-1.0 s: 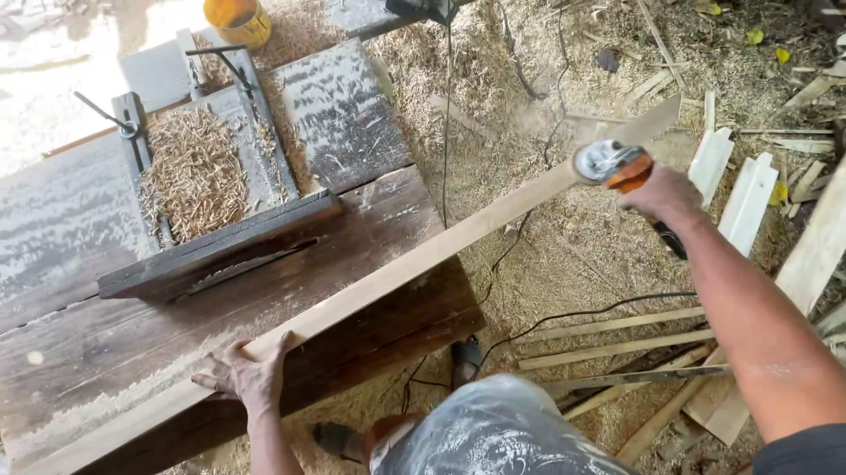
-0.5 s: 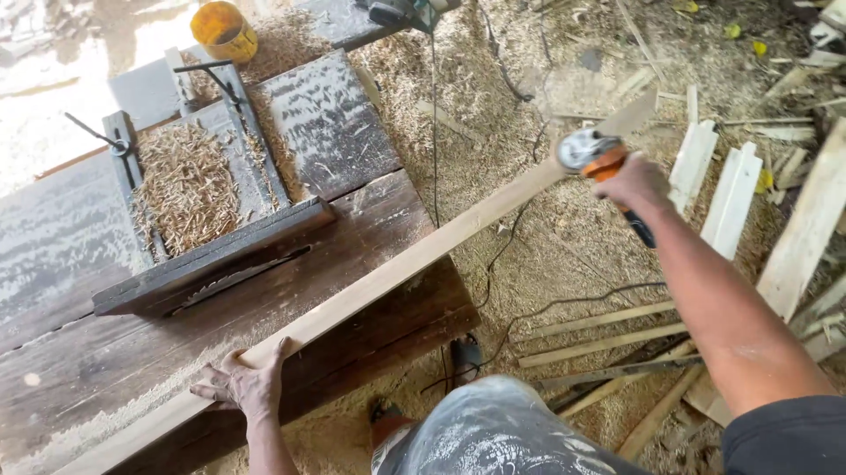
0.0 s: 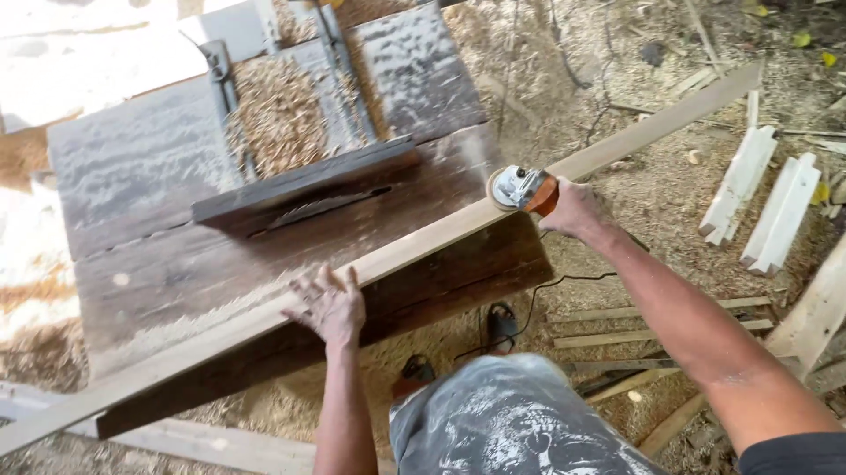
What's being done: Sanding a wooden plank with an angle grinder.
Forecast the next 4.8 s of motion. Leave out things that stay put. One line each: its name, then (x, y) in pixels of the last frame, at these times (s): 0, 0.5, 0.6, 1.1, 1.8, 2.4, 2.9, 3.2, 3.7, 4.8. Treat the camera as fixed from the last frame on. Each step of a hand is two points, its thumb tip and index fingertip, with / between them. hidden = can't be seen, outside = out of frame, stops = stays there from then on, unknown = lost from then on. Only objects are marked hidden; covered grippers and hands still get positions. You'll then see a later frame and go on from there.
orange and silver angle grinder: (537, 194) (347, 294) (321, 321) (476, 244) (596, 187) (673, 167) (718, 148) (734, 141) (725, 136) (672, 153)
left hand: (349, 270)/(322, 264) (241, 340)/(212, 334) (221, 347)/(194, 345) (346, 276)/(314, 277) (458, 225)/(410, 228) (466, 223)/(421, 223) (463, 223)/(419, 224) (461, 223)/(415, 223) (462, 225)/(416, 226) (475, 203)/(433, 211)
right hand: (542, 223)/(552, 189) (376, 315)/(375, 297) (353, 331)/(349, 313) (492, 273)/(489, 237) (601, 213)/(606, 180) (663, 193)/(678, 168) (706, 178)/(727, 163) (715, 168)/(739, 157) (708, 161)/(731, 148) (669, 175)/(676, 161)

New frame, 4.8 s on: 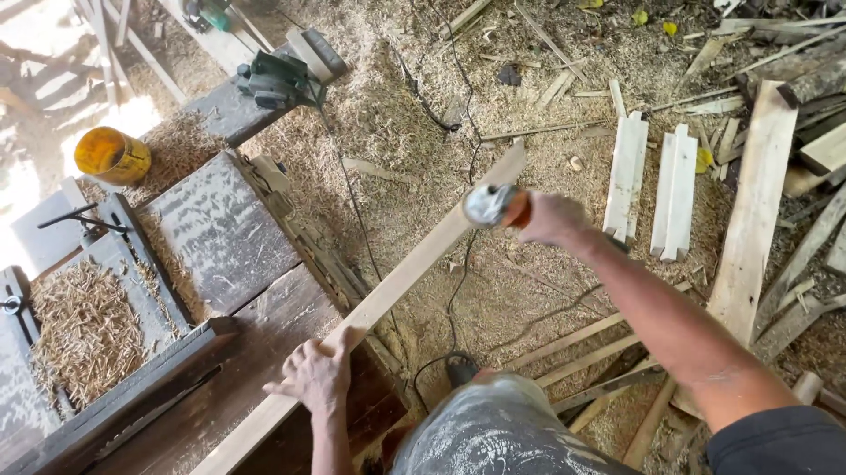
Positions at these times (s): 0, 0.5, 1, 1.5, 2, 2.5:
orange and silver angle grinder: (516, 210) (577, 158) (595, 140) (456, 246) (297, 413) outside
left hand: (347, 333)/(317, 349) (381, 305)/(344, 307) (317, 348)/(267, 360) (249, 456)/(211, 474) outside outside
right hand: (521, 233)/(524, 215) (573, 192)/(590, 170) (579, 175)/(602, 158) (466, 276)/(469, 244) (313, 436)/(303, 399) outside

